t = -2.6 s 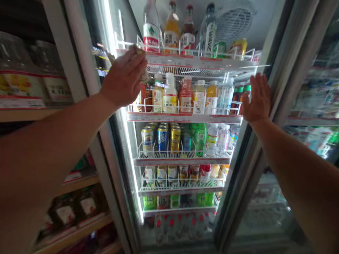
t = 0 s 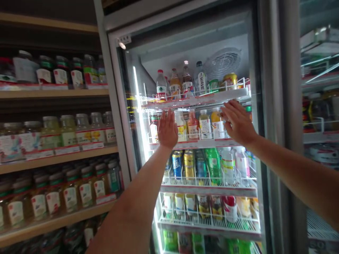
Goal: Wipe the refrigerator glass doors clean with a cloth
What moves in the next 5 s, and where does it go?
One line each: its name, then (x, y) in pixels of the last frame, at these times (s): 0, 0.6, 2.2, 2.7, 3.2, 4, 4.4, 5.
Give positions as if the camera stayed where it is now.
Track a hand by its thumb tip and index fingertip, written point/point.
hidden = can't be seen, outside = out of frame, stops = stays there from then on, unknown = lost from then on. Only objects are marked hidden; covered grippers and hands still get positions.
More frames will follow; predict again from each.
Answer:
small beige cloth: (225, 114) (231, 111) hidden hidden hidden (215, 110) (212, 109) (211, 111)
left hand: (176, 124)/(177, 111) (156, 123)/(146, 113) unknown
right hand: (225, 121)/(217, 107) (228, 117)/(227, 102) unknown

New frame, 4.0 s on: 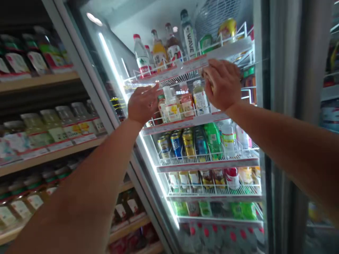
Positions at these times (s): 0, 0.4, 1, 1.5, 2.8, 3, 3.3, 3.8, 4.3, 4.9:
small beige cloth: (206, 74) (202, 74) (202, 77) (204, 77) (204, 77) (195, 89) (206, 78) (203, 79) (197, 84) (198, 78)
left hand: (158, 98)/(162, 92) (150, 75)/(154, 69) (168, 94)/(168, 77) (165, 94)/(161, 82) (162, 94)/(160, 81) (164, 94)/(159, 80) (165, 95)/(159, 80) (165, 102)/(161, 86) (162, 117)/(157, 102) (163, 117)/(158, 102)
right hand: (203, 85)/(195, 75) (202, 89)/(191, 79) (202, 88)/(192, 78) (202, 91)/(191, 82) (204, 89)/(193, 80) (201, 97)/(187, 91) (205, 88)/(195, 74) (202, 90)/(193, 76) (203, 91)/(191, 79) (197, 91)/(188, 89)

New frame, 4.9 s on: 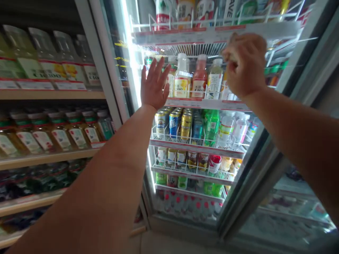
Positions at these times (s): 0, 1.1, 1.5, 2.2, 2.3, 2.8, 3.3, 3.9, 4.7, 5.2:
small beige cloth: (231, 48) (208, 53) (205, 58) (202, 61) (202, 62) (217, 42) (203, 63) (214, 50) (240, 34) (237, 40)
right hand: (223, 65)/(213, 60) (214, 67)/(202, 51) (209, 71)/(199, 58) (207, 74)/(197, 62) (206, 74)/(195, 64) (215, 64)/(209, 46) (203, 81)/(192, 68) (211, 72)/(203, 57) (229, 59)/(221, 46) (228, 68)/(221, 49)

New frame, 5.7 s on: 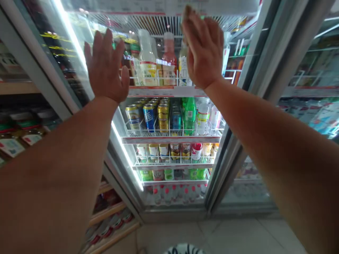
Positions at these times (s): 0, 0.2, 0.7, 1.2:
small beige cloth: (189, 16) (172, 39) (177, 32) hidden
left hand: (132, 75)/(123, 41) (132, 75)/(123, 41) (126, 77)/(124, 41) (126, 75)/(123, 41)
right hand: (190, 49)/(178, 25) (183, 59)/(169, 38) (185, 54)/(175, 34) (186, 51)/(177, 30)

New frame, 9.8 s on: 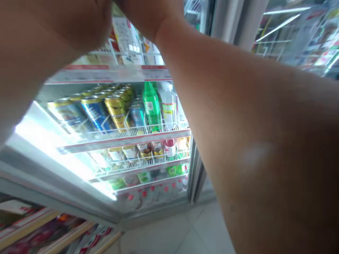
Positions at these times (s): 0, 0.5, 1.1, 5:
small beige cloth: hidden hidden outside (87, 21)

